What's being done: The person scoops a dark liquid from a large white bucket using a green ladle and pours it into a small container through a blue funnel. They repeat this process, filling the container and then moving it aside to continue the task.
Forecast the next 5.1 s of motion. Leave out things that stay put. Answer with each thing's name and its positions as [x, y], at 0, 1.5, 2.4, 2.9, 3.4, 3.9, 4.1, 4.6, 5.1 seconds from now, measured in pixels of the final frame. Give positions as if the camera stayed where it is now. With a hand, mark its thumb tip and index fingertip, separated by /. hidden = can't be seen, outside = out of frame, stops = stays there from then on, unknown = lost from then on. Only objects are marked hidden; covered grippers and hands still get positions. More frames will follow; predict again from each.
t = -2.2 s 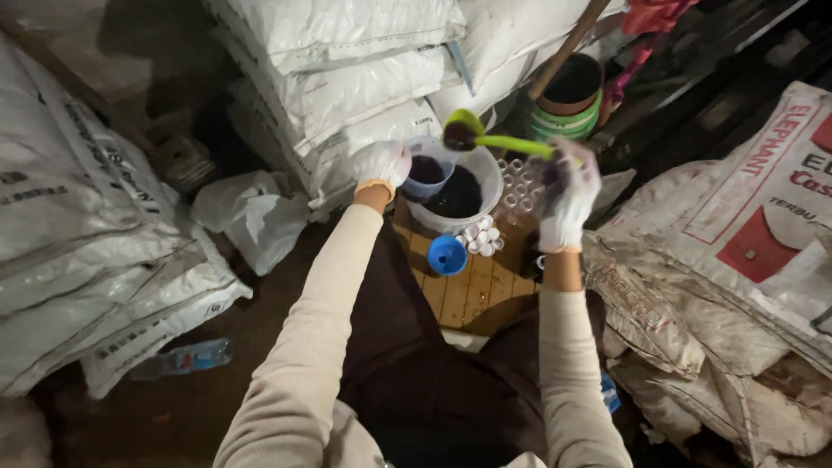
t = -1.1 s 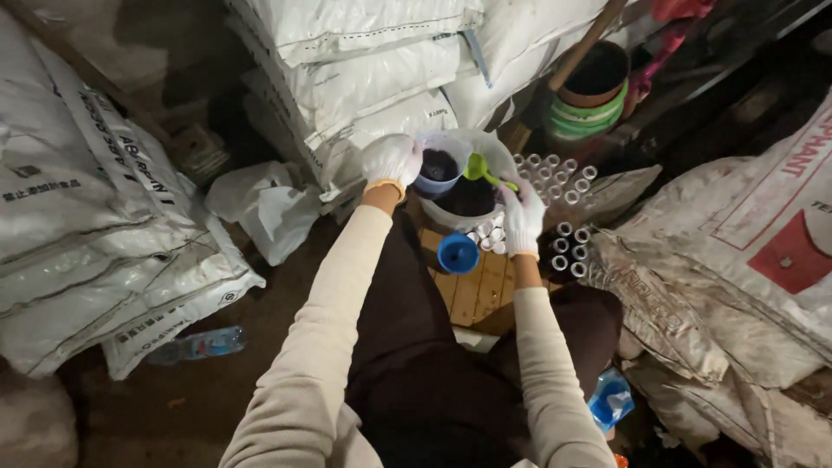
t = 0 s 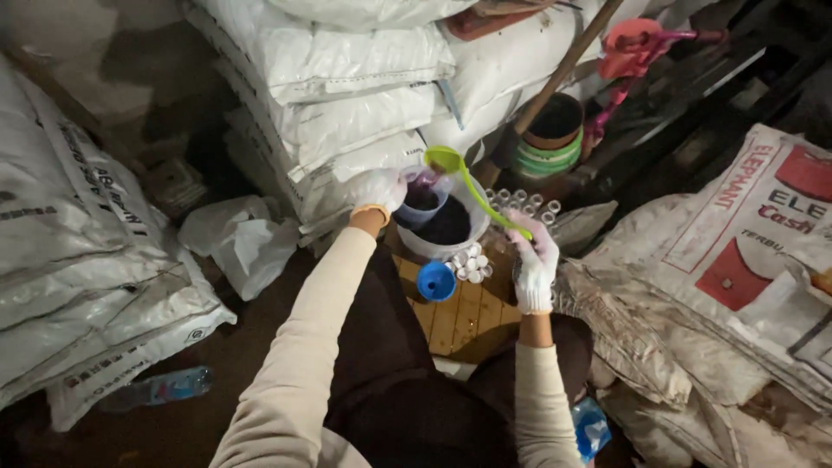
green ladle: [473, 191] [532, 303] [515, 313] [517, 302] [508, 306] [504, 306] [504, 311] stops
translucent measuring cup: [421, 196] [508, 301] [512, 315] stops
blue funnel: [435, 281] [435, 281] [435, 281] [439, 275] [450, 272] [463, 266] [463, 266] [455, 265] [461, 266]
left hand: [408, 173]/[393, 182] [490, 280]/[482, 276] [407, 283]/[399, 273] [441, 285]/[433, 275] [462, 288]/[440, 272] [469, 288]/[452, 263] [470, 295]/[454, 268] [463, 296]/[451, 280] [467, 295]/[456, 280]
right hand: [510, 226]/[511, 215] [553, 307]/[552, 301] [518, 309]/[516, 304] [518, 310]/[519, 302] [520, 296]/[514, 295] [509, 302]/[504, 296] [498, 315]/[498, 306] [512, 322]/[513, 314] [509, 319]/[509, 313]

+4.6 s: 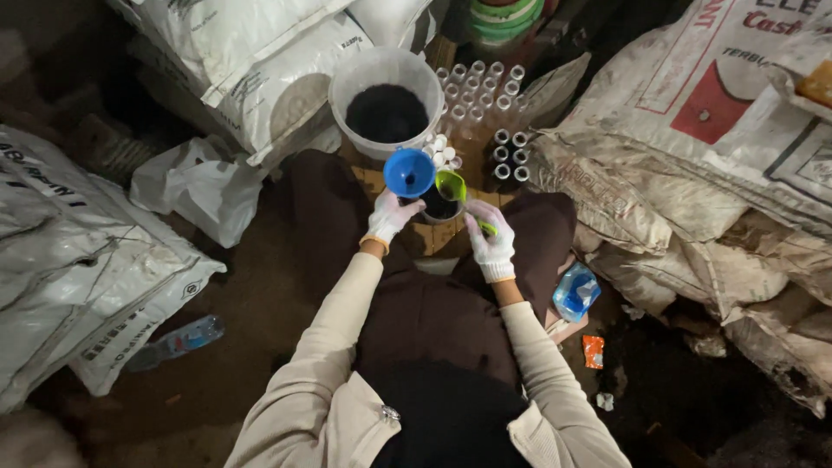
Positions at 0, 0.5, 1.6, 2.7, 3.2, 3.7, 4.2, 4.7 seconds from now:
green ladle: [464, 204] [462, 207] [484, 169] [506, 179] [469, 202] [462, 206] [485, 194] [502, 166]
blue funnel: [408, 173] [413, 171] [419, 176] [418, 174] [418, 171] [417, 171] [409, 167] [425, 176]
right hand: [467, 214]/[467, 206] [466, 213]/[466, 207] [521, 175]/[522, 174] [554, 191]/[553, 193] [474, 200]/[475, 197] [468, 203]/[467, 199] [521, 182]/[517, 186] [555, 175]/[551, 173]

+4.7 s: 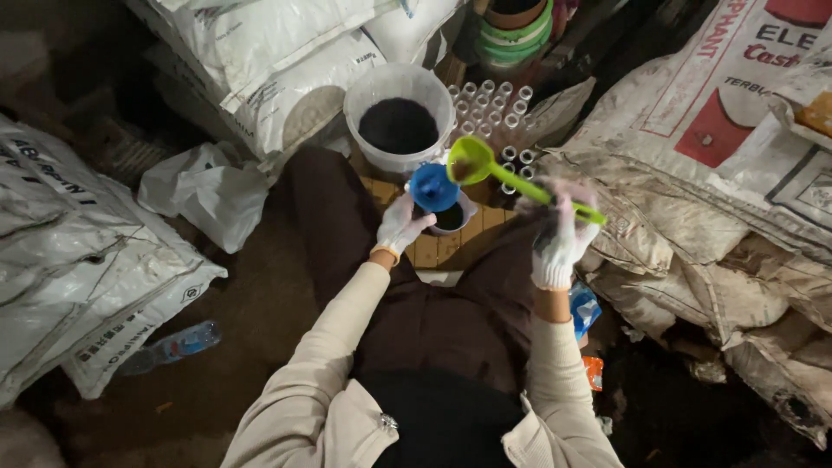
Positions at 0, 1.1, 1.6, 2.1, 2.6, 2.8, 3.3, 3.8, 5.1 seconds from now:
green ladle: [512, 179] [491, 213] [470, 216] [469, 220] [511, 191] [513, 173] [478, 179] [503, 194] [507, 185]
right hand: [564, 189]/[560, 187] [511, 204]/[515, 202] [475, 212]/[480, 207] [478, 212]/[484, 208] [555, 188]/[559, 191] [564, 175]/[567, 175] [523, 205]/[518, 193] [533, 189]/[542, 196] [554, 184]/[550, 185]

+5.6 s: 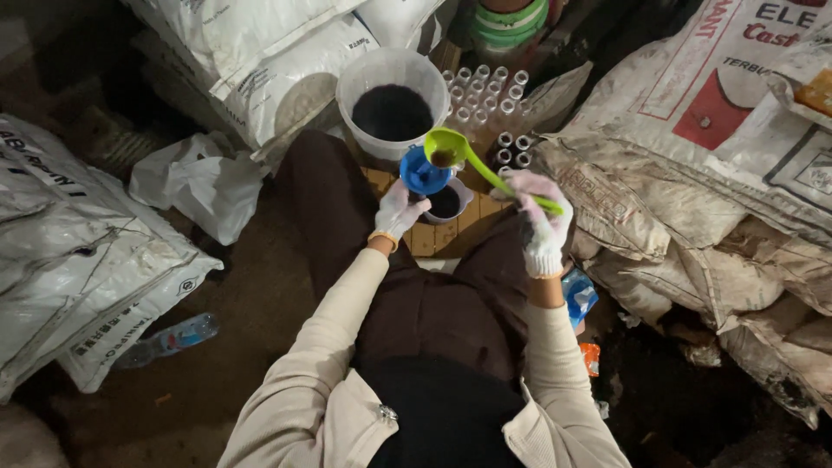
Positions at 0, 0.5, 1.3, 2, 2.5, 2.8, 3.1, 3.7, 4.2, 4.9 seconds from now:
green ladle: [484, 170] [479, 178] [474, 205] [473, 206] [474, 206] [497, 202] [519, 186] [482, 191] [457, 193] [507, 188]
right hand: [524, 192]/[517, 183] [528, 209]/[525, 204] [498, 183]/[491, 190] [498, 186]/[495, 193] [501, 185]/[495, 195] [546, 185]/[538, 192] [582, 186]/[569, 188] [542, 197]/[527, 192] [517, 207]/[507, 203] [549, 194]/[543, 193]

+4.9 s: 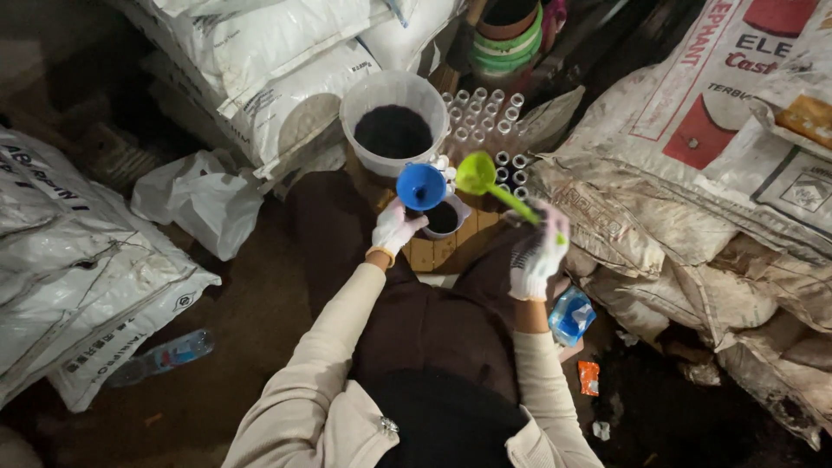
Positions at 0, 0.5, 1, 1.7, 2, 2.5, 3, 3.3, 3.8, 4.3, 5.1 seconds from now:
green ladle: [507, 198] [465, 219] [489, 206] [455, 202] [495, 189] [469, 218] [488, 228] stops
blue funnel: [420, 186] [422, 187] [424, 186] [419, 192] [422, 188] [428, 202] [441, 200] [460, 192] [447, 218] [448, 221] [450, 227]
small clear bottle: [413, 213] [413, 213] [414, 213] [411, 215] [411, 214] [415, 222] [420, 217] [422, 215] [432, 212] [459, 216] [473, 200]
left hand: [426, 219]/[415, 208] [428, 217]/[415, 204] [429, 220]/[417, 205] [424, 221]/[412, 209] [428, 220]/[415, 208] [434, 227]/[418, 207] [438, 230]/[427, 213] [437, 235]/[423, 208] [445, 195]/[436, 196] [471, 236]/[462, 214] [495, 220]/[488, 181]
right hand: [546, 207]/[539, 206] [466, 219]/[467, 214] [523, 209]/[514, 206] [501, 251]/[492, 246] [530, 226]/[521, 224] [473, 204]/[503, 176] [442, 218]/[442, 209] [453, 205]/[460, 203] [455, 200]/[453, 188] [436, 187]/[445, 194] [454, 144]/[460, 166]

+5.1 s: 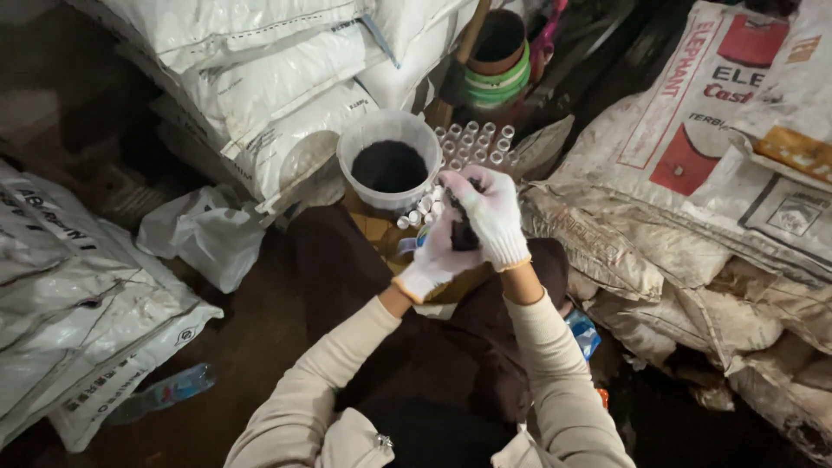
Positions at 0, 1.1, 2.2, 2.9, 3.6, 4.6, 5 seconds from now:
blue funnel: [424, 238] [424, 238] [424, 238] [424, 238] [424, 238] [424, 238] [446, 191]
small clear bottle: [464, 227] [468, 230] [520, 196] [490, 170] hidden hidden hidden
left hand: [487, 247]/[479, 208] [491, 270]/[478, 253] [518, 237]/[520, 198] [461, 225]/[453, 197] [459, 226]/[451, 196] [458, 226]/[451, 196] [449, 211]/[442, 188]
right hand: [443, 176]/[449, 197] [451, 196]/[455, 216] [519, 208]/[516, 168] [480, 182]/[484, 160] [483, 178]/[477, 171] [475, 159]/[479, 158] [474, 161]/[480, 158]

